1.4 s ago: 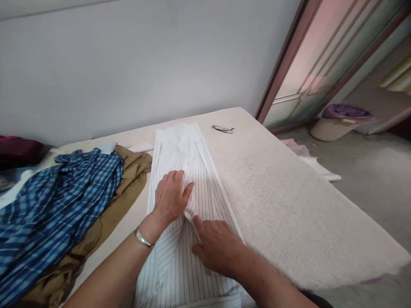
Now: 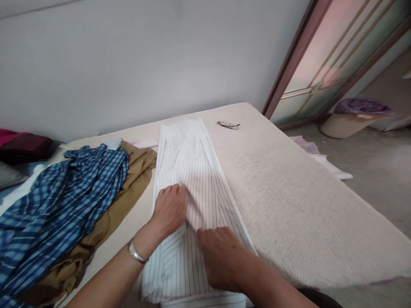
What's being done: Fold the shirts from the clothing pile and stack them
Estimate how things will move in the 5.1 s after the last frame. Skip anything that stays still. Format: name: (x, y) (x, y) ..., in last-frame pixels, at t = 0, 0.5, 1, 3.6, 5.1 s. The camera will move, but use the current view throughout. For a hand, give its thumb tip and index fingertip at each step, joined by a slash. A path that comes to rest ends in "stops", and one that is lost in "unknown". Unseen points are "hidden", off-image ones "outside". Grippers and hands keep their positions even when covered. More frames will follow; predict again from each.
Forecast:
white pinstriped shirt: (191, 198) (194, 199) (193, 199) (201, 178) (196, 175)
left hand: (183, 198)/(184, 193) (206, 179)/(197, 164) (195, 165)/(188, 154) (193, 140)/(188, 133) (173, 134)/(176, 137)
right hand: (212, 262)/(206, 251) (210, 255)/(208, 248) (209, 256)/(207, 245) (194, 122)/(198, 123) (170, 125)/(176, 126)

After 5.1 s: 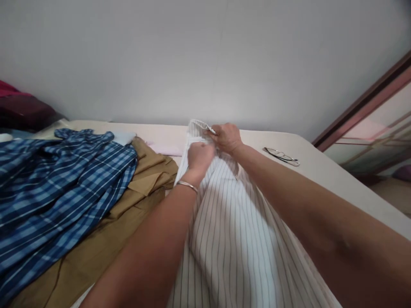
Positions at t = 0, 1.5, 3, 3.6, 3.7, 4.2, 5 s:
white pinstriped shirt: (228, 218) (231, 274) (227, 280) (226, 286) (225, 292) outside outside
left hand: (210, 146)/(212, 151) (193, 169)/(197, 163) (188, 164)/(182, 149) (216, 181)/(209, 162) (217, 178)/(209, 160) outside outside
right hand: (207, 132)/(213, 136) (260, 171)/(261, 164) (259, 171)/(261, 162) (227, 196)/(222, 175) (226, 192)/(222, 172) outside outside

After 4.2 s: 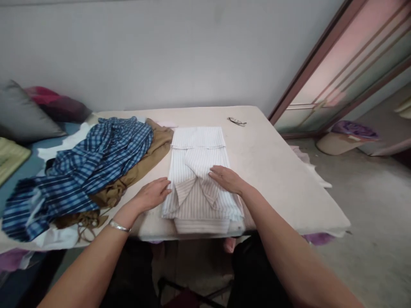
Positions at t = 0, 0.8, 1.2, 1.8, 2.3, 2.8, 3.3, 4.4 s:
left hand: (169, 191)/(171, 186) (189, 184)/(196, 174) (191, 189)/(205, 180) (180, 181)/(182, 178) (163, 181)/(160, 180) (170, 205)/(162, 208) (170, 188)/(161, 193) (191, 199)/(195, 191)
right hand: (209, 175)/(209, 171) (202, 178)/(204, 183) (208, 189)/(213, 193) (213, 182)/(217, 187) (212, 181)/(217, 185) (214, 178)/(219, 182) (213, 176)/(216, 178) (199, 191)/(198, 189)

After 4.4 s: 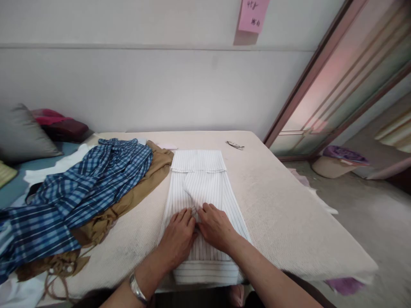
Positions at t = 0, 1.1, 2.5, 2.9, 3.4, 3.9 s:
white pinstriped shirt: (200, 205) (200, 201) (204, 208) (216, 235) (207, 230) (206, 191)
left hand: (193, 231)/(197, 221) (204, 286)/(203, 274) (176, 270)/(181, 270) outside (220, 203)/(224, 211) (167, 179)/(188, 188)
right hand: (202, 220)/(201, 219) (200, 220)/(203, 216) (233, 245)/(225, 253) (255, 288)/(261, 295) unknown

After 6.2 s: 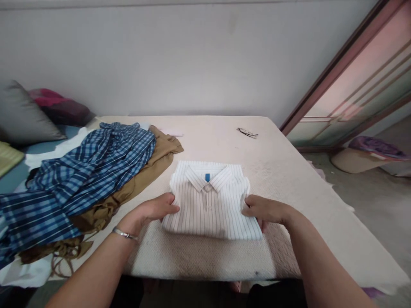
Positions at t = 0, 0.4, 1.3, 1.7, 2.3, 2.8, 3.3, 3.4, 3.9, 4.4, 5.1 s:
left hand: (181, 210)/(175, 209) (176, 170)/(172, 175) (183, 164)/(177, 164) (183, 160)/(180, 157) (185, 165)/(183, 158) (193, 176)/(190, 167) (199, 175)/(203, 174) (204, 182)/(209, 178) (194, 184)/(191, 183) (178, 189)/(185, 177) (183, 169)/(182, 165)
right hand: (242, 213)/(246, 211) (247, 172)/(249, 179) (238, 167)/(243, 175) (236, 164)/(244, 171) (234, 169)/(239, 171) (222, 180)/(226, 166) (232, 226)/(222, 231) (232, 227)/(223, 231) (228, 209)/(234, 212) (226, 187)/(229, 190) (229, 170)/(229, 170)

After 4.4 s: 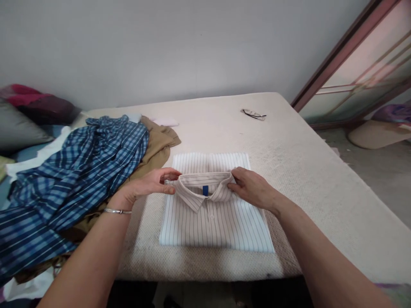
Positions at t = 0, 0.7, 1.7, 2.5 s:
white pinstriped shirt: (213, 204) (212, 199) (211, 194) (213, 194)
left hand: (175, 192)/(183, 175) (180, 167)/(179, 161) (205, 175)/(199, 158) (174, 172)/(171, 174)
right hand: (230, 183)/(234, 186) (233, 163)/(234, 163) (209, 175)/(222, 157) (252, 170)/(253, 172)

